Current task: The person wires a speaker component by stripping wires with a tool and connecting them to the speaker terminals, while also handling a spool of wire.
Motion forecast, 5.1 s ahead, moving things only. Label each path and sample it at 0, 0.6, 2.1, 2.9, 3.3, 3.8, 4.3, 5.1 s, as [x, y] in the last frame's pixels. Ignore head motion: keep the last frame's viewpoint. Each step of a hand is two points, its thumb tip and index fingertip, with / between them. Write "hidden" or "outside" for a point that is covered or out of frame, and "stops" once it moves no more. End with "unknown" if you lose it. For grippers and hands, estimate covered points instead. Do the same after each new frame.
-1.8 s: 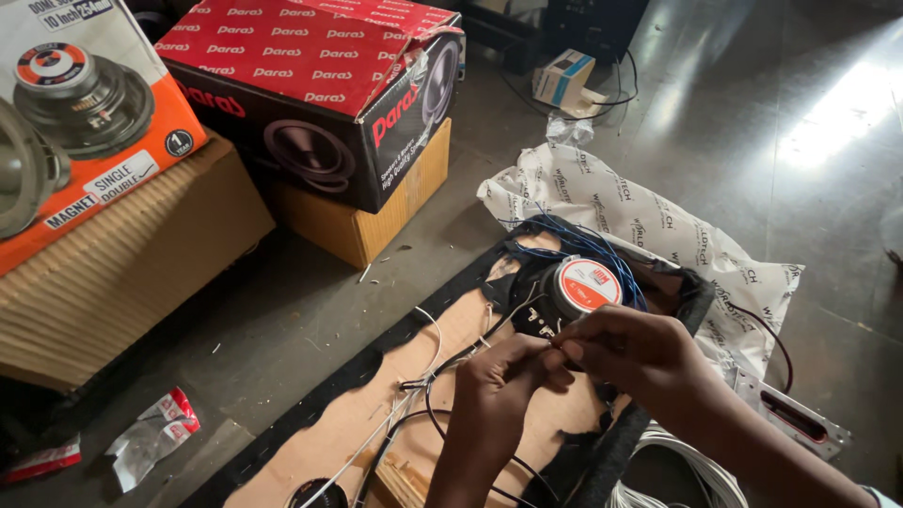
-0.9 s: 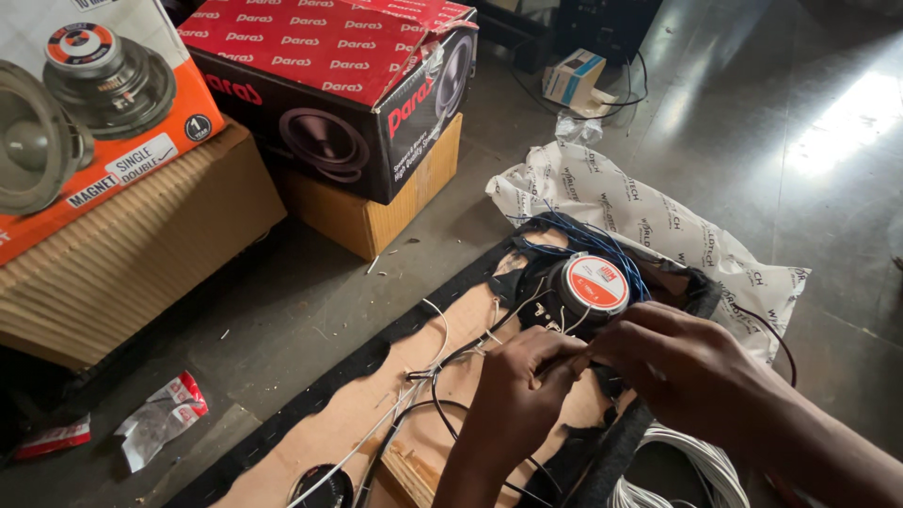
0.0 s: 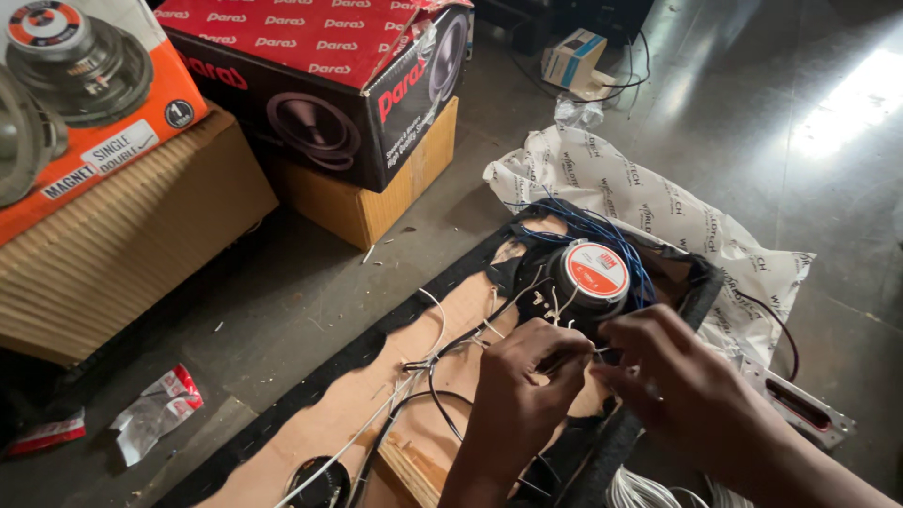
bunch of short white wires: [576, 339] [584, 341] [574, 330] [581, 335] [527, 321] [521, 323] [517, 313] [567, 340]
left hand: [585, 356]/[584, 346] [583, 361]/[592, 347] [575, 350]/[585, 338] [563, 359]/[574, 346] [482, 313]/[486, 303] [466, 315]/[472, 321] [419, 310]/[452, 314] [560, 357]/[560, 354]
right hand: [606, 376]/[608, 346] [621, 394]/[619, 364] [608, 368]/[614, 355] [638, 330]/[625, 367] [579, 319]/[576, 346] [525, 315]/[522, 331] [533, 307]/[532, 322] [733, 502]/[742, 483]

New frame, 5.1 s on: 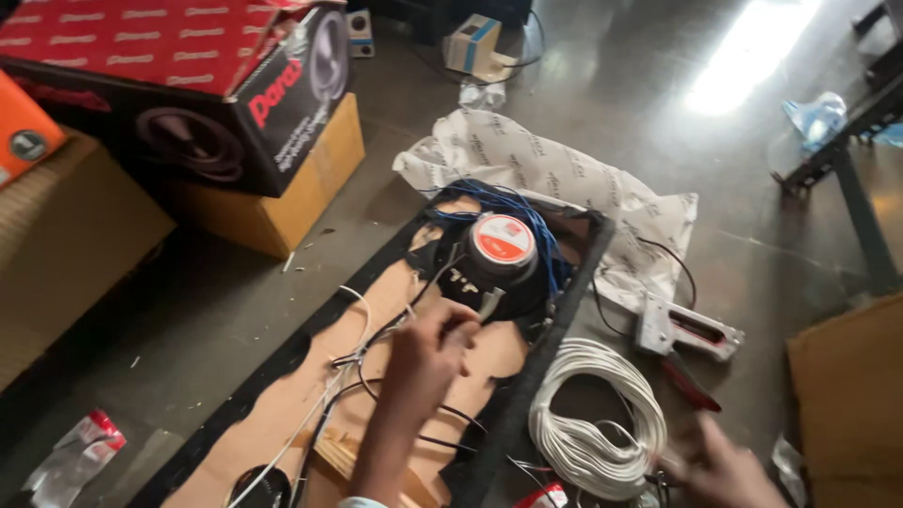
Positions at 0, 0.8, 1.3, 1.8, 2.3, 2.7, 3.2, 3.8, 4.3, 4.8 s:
bunch of short white wires: [477, 313] [454, 327] [451, 340] [465, 334] [451, 334] [411, 325] [328, 330] [357, 324] [366, 328] [356, 322]
blue-handled wire stripper: [657, 485] [615, 395] [585, 395] [538, 323] [508, 320] [467, 300] [369, 290] [362, 261] [360, 241] [380, 274]
left hand: [472, 331]/[473, 328] [478, 328]/[483, 325] [479, 326]/[484, 333] [493, 323]/[497, 329] [480, 317]/[485, 323] [450, 303]/[436, 316] [362, 288]/[355, 330] [318, 300]/[368, 290] [364, 295]/[380, 297] [337, 291]/[348, 289]
right hand: [656, 435]/[664, 416] [607, 410]/[593, 373] [597, 416]/[590, 380] [581, 356]/[550, 318] [554, 351]/[511, 312] [505, 322]/[465, 297] [408, 296]/[376, 279] [373, 275]/[358, 258] [364, 270]/[373, 260] [422, 291]/[386, 277]

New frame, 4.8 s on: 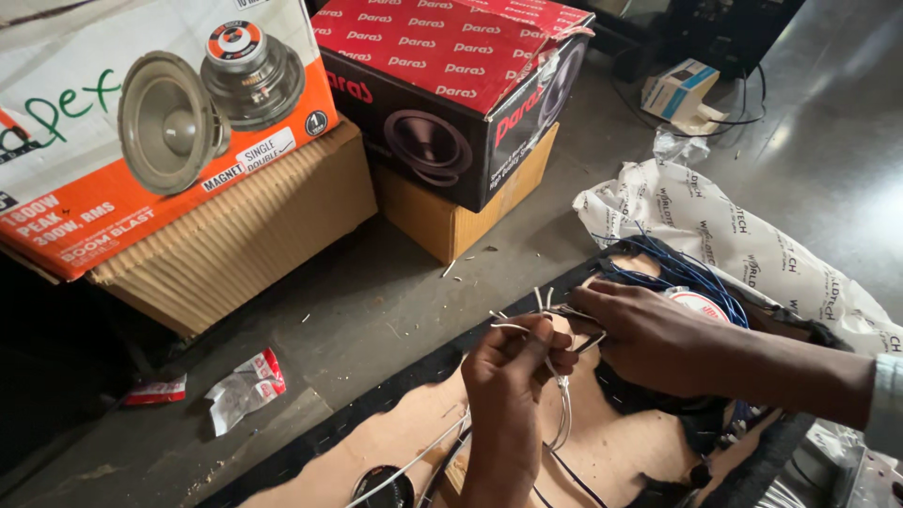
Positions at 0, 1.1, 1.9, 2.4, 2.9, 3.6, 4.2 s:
bunch of short white wires: [550, 360] [540, 369] [543, 375] [552, 372] [555, 376] [556, 380] [553, 396]
blue-handled wire stripper: [576, 315] [570, 325] [550, 293] [571, 314] [576, 316] [593, 339] [594, 280]
left hand: [539, 323]/[547, 323] [548, 325]/[533, 335] [510, 317]/[497, 330] [530, 317]/[535, 313] [541, 319]/[553, 315] [575, 326]/[548, 353] [544, 332]/[526, 346]
right hand: [612, 345]/[576, 318] [608, 345]/[584, 336] [571, 332]/[559, 311] [603, 337]/[565, 304] [615, 344]/[579, 317] [625, 355]/[601, 340] [606, 309]/[587, 276]

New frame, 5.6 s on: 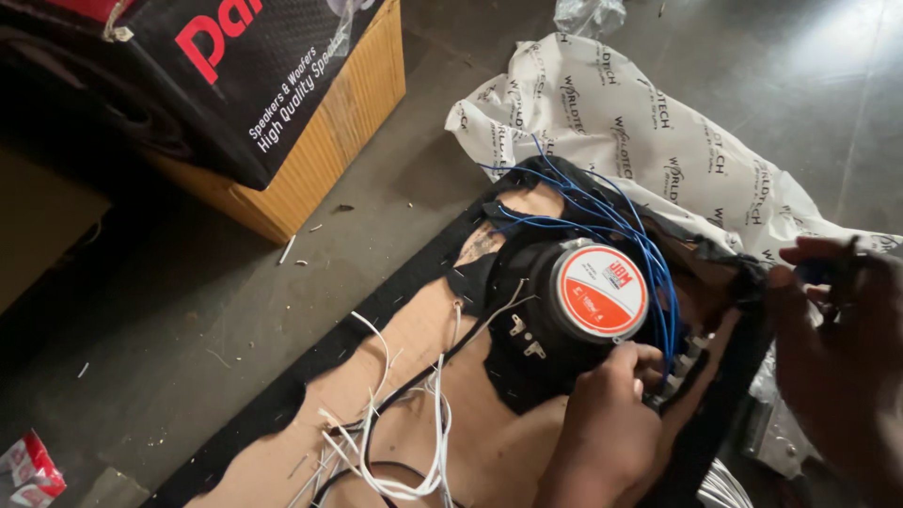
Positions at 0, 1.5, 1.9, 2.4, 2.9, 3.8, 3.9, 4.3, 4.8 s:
blue-handled wire stripper: [835, 277] [763, 267] [815, 282] outside outside outside outside [685, 453] outside
blue wire: [663, 346] [669, 341] [587, 315] [593, 481] outside outside outside outside outside
left hand: [677, 396]/[652, 358] [639, 405]/[657, 364] [635, 396]/[675, 362] outside/[727, 464] outside/[682, 506] outside outside outside outside/[486, 501]
right hand: [781, 282]/[807, 265] [726, 280]/[756, 244] [788, 287]/[816, 258] outside outside outside outside outside/[683, 468] [664, 492]/[648, 430]

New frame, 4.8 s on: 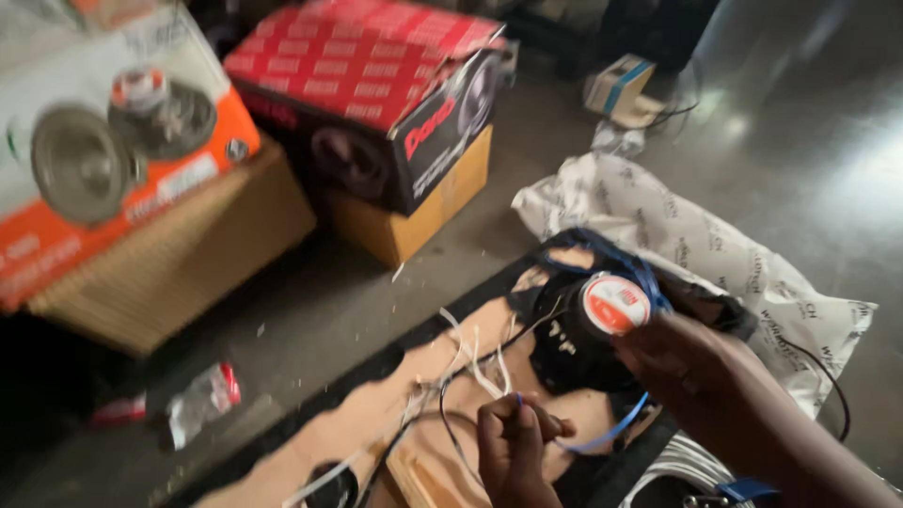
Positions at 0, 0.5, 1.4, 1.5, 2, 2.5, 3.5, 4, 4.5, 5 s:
bunch of short white wires: [487, 373] [490, 354] [516, 351] [523, 353] [530, 348] stops
blue wire: [604, 435] [556, 407] [567, 393] [574, 415] [573, 366] [578, 416] [577, 407] [585, 395] [570, 407] [576, 416]
left hand: [525, 409]/[530, 405] [513, 385]/[506, 363] [538, 369]/[544, 364] [540, 366]/[555, 367] [554, 373]/[557, 354] [557, 372]/[560, 356] [559, 374]/[558, 367] [556, 373]/[556, 366] [555, 377]/[551, 367] [562, 376]/[559, 367]
right hand: [634, 374]/[628, 348] [526, 358]/[503, 343] [579, 383]/[544, 352] [579, 383]/[551, 356] [595, 395]/[592, 370] [602, 404]/[588, 374] [593, 399]/[592, 370] [592, 398]/[604, 371] [580, 400]/[589, 382] [600, 404]/[604, 381]

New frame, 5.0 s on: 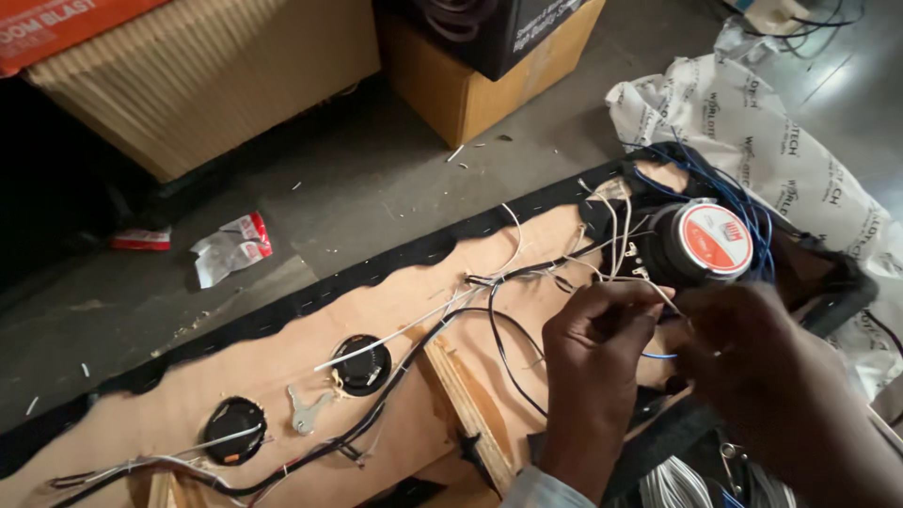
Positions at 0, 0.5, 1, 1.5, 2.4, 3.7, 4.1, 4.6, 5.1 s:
blue wire: [655, 356] [667, 351] [667, 351] [669, 351] [668, 347] [665, 351] [677, 355] [661, 352] [661, 363]
right hand: [684, 349]/[693, 324] [700, 341]/[699, 313] [703, 341]/[704, 323] [701, 350]/[717, 321] [708, 337]/[732, 315] [706, 323]/[707, 333] [709, 343]/[712, 304] [695, 339]/[697, 324] [714, 328]/[699, 331]

